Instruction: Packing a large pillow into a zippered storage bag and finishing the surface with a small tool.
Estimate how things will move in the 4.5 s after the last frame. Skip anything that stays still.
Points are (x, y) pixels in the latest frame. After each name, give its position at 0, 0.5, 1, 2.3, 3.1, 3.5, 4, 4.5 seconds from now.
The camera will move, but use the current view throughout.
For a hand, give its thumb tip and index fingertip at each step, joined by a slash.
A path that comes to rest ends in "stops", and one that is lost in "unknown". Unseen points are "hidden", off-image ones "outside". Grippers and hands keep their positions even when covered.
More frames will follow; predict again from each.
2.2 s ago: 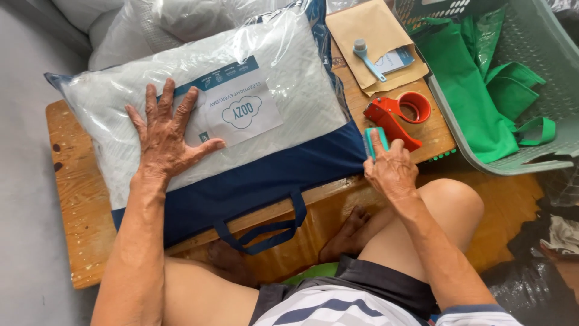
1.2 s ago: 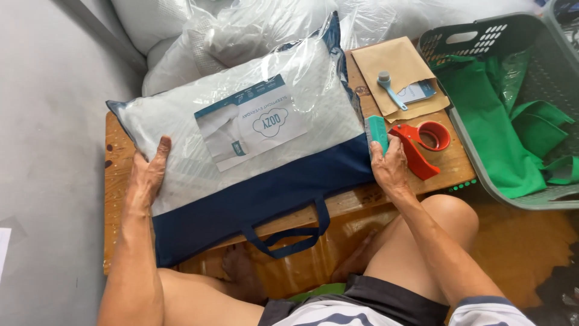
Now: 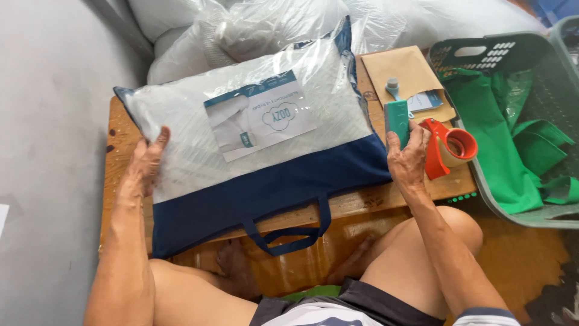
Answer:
white pillow in clear and navy zippered bag: (258, 136) (259, 142) (256, 143) (251, 121) (240, 109) stops
teal block brush: (397, 122) (248, 166) (310, 110) (276, 162) (238, 194) (259, 214) (245, 221) (272, 243)
left hand: (166, 126)/(149, 141) (192, 159)/(142, 133) (184, 155)/(138, 160) (193, 150)/(159, 171) (250, 140)/(193, 106) (267, 145)/(219, 108) (264, 145)/(214, 109) (263, 143)/(213, 109)
right hand: (390, 133)/(407, 121) (259, 179)/(246, 156) (308, 127)/(311, 101) (274, 176)/(275, 149) (258, 194)/(230, 186) (277, 217)/(257, 205) (266, 226)/(246, 208) (292, 242)/(270, 228)

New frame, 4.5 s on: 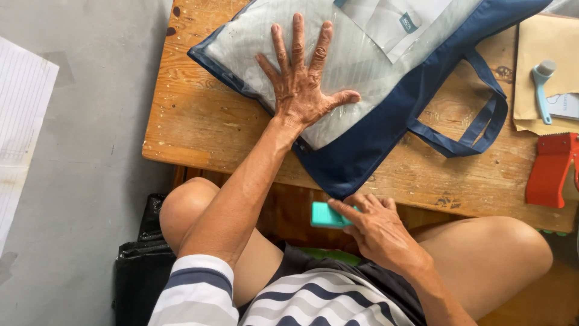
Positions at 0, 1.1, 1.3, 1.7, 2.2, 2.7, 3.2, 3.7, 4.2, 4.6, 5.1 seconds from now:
white pillow in clear and navy zippered bag: (366, 50) (375, 56) (369, 61) (382, 82) (374, 70) (370, 71) (368, 64) stops
teal block brush: (330, 215) (409, 185) (404, 183) (471, 122) (392, 71) (322, 174) (334, 107) (385, 52) (303, 168) (372, 28) (366, 28)
left hand: (364, 99)/(333, 31) (331, 171)/(299, 161) (330, 182)/(308, 174) (314, 164)/(256, 126) (312, 69)/(287, 35) (312, 68)/(288, 32) (294, 49)/(291, 46) (302, 68)/(291, 46) (303, 70)/(291, 45) (311, 92)/(293, 60) (296, 123)/(293, 110)
right hand: (353, 223)/(335, 198) (410, 198)/(430, 168) (400, 198)/(425, 167) (463, 141)/(495, 101) (392, 97)/(397, 62) (343, 174)/(322, 159) (346, 123)/(335, 99) (387, 80)/(387, 45) (321, 173)/(297, 159) (369, 56)/(381, 15) (367, 46)/(379, 9)

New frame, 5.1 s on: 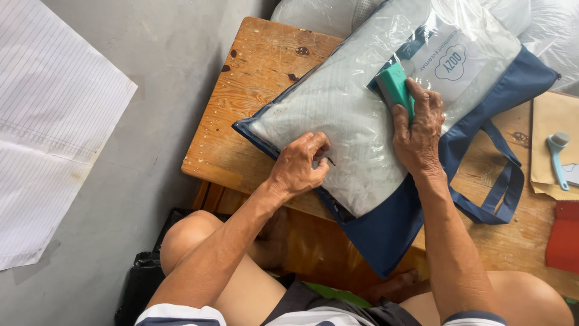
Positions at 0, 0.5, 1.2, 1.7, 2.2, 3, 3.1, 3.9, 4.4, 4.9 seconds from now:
left hand: (326, 162)/(325, 151) (328, 162)/(327, 150) (340, 183)/(331, 138) (338, 178)/(340, 146) (343, 171)/(339, 156) (342, 159)/(337, 161) (338, 161)/(336, 161) stops

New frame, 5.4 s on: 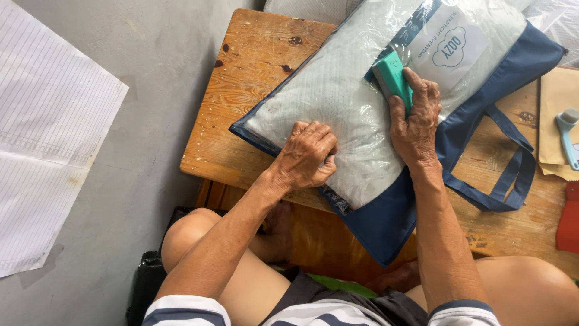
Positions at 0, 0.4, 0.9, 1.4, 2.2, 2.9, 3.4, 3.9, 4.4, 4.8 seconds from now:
teal block brush: (393, 78) (393, 79) (394, 85) (333, 165) (414, 44) (353, 46) (342, 39) (340, 24) (329, 40) (332, 53)
left hand: (329, 158)/(329, 152) (320, 159)/(327, 154) (333, 164)/(329, 148) (305, 91)/(282, 75) (347, 132)/(328, 90) (412, 225)/(425, 170) (411, 227)/(425, 174) (412, 230)/(426, 177) (416, 227)/(432, 176) (415, 227)/(433, 177)
right hand: (391, 97)/(405, 67) (392, 98)/(405, 68) (390, 110)/(403, 77) (350, 179)/(338, 158) (408, 67)/(419, 36) (351, 63)/(350, 38) (333, 56)/(338, 51) (343, 32)/(350, 39) (329, 55)/(338, 57) (320, 69)/(327, 52)

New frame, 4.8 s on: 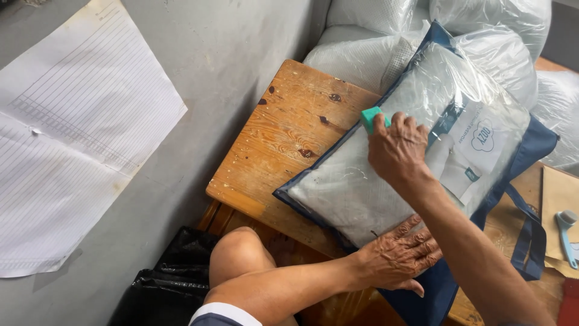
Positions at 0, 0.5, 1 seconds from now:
teal block brush: (375, 120) (398, 114) (425, 119)
right hand: (362, 131)/(369, 118) (390, 128)/(400, 109) (418, 135)/(433, 112)

